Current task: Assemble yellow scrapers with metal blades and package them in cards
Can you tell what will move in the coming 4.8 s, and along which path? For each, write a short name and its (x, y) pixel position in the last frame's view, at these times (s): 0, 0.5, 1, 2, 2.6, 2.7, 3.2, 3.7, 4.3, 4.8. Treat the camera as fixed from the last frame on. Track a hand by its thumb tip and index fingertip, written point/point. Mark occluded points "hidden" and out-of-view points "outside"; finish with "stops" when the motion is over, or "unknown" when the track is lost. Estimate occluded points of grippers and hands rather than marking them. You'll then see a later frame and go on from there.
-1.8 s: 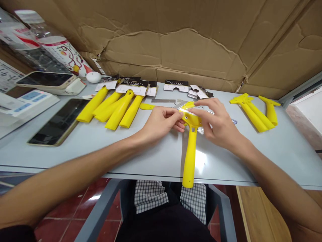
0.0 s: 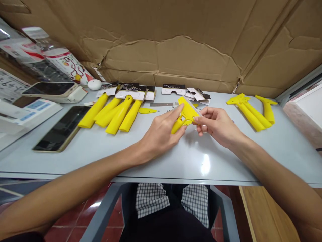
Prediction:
yellow scraper with metal blade: (180, 122) (167, 130) (167, 131) (168, 132) stops
small screwdriver with clear purple and red handle: (226, 121) (226, 121) (226, 121) (226, 121) (226, 121) (226, 121) (226, 121) (216, 115) (209, 116) (209, 115)
left hand: (185, 126)/(187, 108) (185, 122)/(183, 116) (183, 127)/(169, 123) (184, 128)/(173, 125) (184, 128)/(173, 125) (184, 128)/(174, 126) (181, 123)/(175, 123) (179, 121)/(173, 120) (179, 121)/(174, 121) (181, 122)/(177, 127)
right hand: (190, 121)/(198, 120) (202, 108)/(203, 112) (201, 112)/(199, 119) (193, 118)/(193, 119) (194, 118)/(193, 119) (194, 117)/(194, 120) (210, 107)/(212, 108) (218, 117)/(216, 116) (206, 119)/(202, 118) (205, 118)/(202, 117)

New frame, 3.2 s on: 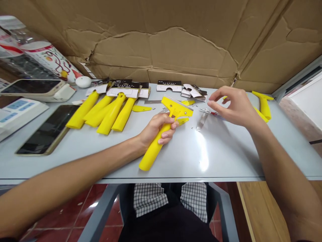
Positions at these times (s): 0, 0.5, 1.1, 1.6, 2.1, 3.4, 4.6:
yellow scraper with metal blade: (163, 132) (163, 131) (164, 131) (164, 132) (164, 133) (14, 118) (168, 134)
small screwdriver with clear purple and red handle: (212, 113) (214, 111) (206, 113) (205, 112) (205, 111) (208, 107) (206, 109)
left hand: (177, 121)/(170, 121) (174, 118)/(168, 118) (174, 119)/(170, 119) (176, 119)/(173, 125) (179, 120)/(173, 126) (45, 103)/(12, 107) (181, 123)/(178, 129)
right hand: (207, 103)/(208, 104) (215, 114)/(213, 113) (203, 116)/(199, 115) (202, 115)/(199, 114) (203, 113)/(199, 113) (205, 110)/(203, 109) (203, 111)/(199, 110)

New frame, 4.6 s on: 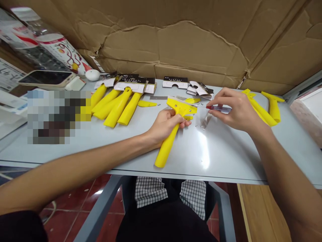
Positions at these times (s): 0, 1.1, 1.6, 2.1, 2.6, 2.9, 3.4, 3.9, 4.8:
yellow scraper with metal blade: (173, 130) (172, 130) (172, 130) (174, 131) (174, 132) (173, 131) (175, 137) (174, 134) (173, 134)
small screwdriver with clear purple and red handle: (212, 108) (212, 109) (211, 108) (210, 110) (209, 111) (208, 112) (205, 116) (204, 115) (210, 113)
right hand: (209, 109)/(205, 108) (208, 111)/(205, 110) (210, 109)/(206, 109) (218, 108)/(210, 115) (214, 112)/(208, 118) (207, 114)/(206, 118) (201, 116)/(199, 119) (204, 117)/(194, 119) (211, 116)/(207, 121)

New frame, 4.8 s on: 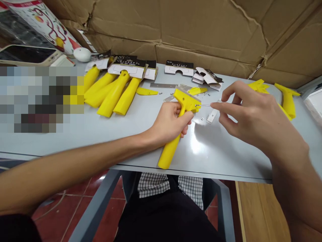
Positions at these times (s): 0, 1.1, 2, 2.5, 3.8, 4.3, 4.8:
small screwdriver with clear purple and red handle: (220, 106) (224, 107) (226, 101) (227, 100) (225, 102) (225, 102) (220, 102)
left hand: (190, 118)/(189, 123) (189, 117)/(188, 121) (190, 113)/(186, 119) stops
right hand: (223, 108)/(216, 114) (221, 107)/(222, 109) (227, 103)/(231, 99) (224, 101)/(231, 97) (223, 100)/(232, 101) (223, 100)/(233, 102) (227, 104)/(222, 111)

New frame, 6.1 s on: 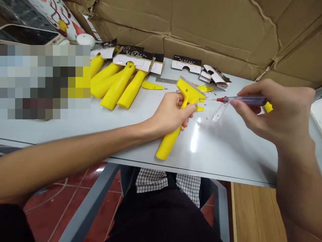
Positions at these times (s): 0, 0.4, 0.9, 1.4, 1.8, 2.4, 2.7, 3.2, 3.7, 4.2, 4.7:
yellow scraper with metal blade: (179, 118) (179, 121) (179, 120) (177, 117) (177, 118) (175, 119) (176, 118) (180, 114) (183, 109) (188, 113) (193, 117)
small screwdriver with clear purple and red handle: (233, 99) (230, 103) (235, 101) (235, 101) (234, 101) (228, 100) (224, 106) (236, 100) (234, 101) (232, 103) (242, 104)
left hand: (193, 113)/(191, 113) (194, 114)/(191, 116) (195, 114)/(191, 115) (194, 110)/(190, 110) (192, 109)/(190, 112) (190, 110)/(190, 112) (193, 109)/(192, 110) (195, 92)/(189, 82) (201, 92)/(187, 90) (199, 94)/(193, 92) (209, 102)/(198, 100)
right hand: (235, 102)/(241, 102) (232, 101)/(227, 107) (238, 104)/(233, 103) (233, 105)/(236, 106) (229, 107)/(230, 103) (226, 103)/(228, 104) (223, 109)/(217, 97) (235, 105)/(231, 104) (233, 105)/(232, 105) (231, 105)/(232, 104) (191, 124)/(201, 119)

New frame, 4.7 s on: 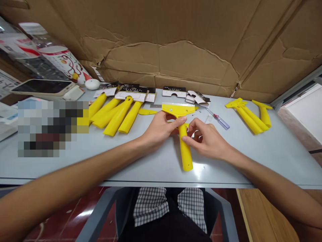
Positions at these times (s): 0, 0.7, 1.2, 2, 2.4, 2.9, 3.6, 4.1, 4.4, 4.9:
yellow scraper with metal blade: (183, 133) (188, 130) (190, 129) (190, 133) (189, 133) (188, 137) stops
left hand: (192, 120)/(185, 120) (176, 108)/(177, 113) (171, 101)/(171, 104) (159, 125)/(163, 130) (157, 128)/(158, 133) (170, 126)/(167, 130) (177, 116)/(177, 118) (176, 113)/(177, 115) (176, 113)/(179, 114) (179, 116)/(184, 115)
right hand: (181, 139)/(190, 134) (181, 141)/(183, 129) (183, 139)/(187, 128) (184, 144)/(189, 130) (183, 145)/(188, 131) (180, 143)/(183, 135) (179, 146)/(180, 137) (180, 145)/(180, 137) (182, 142)/(180, 136) (181, 142)/(180, 136)

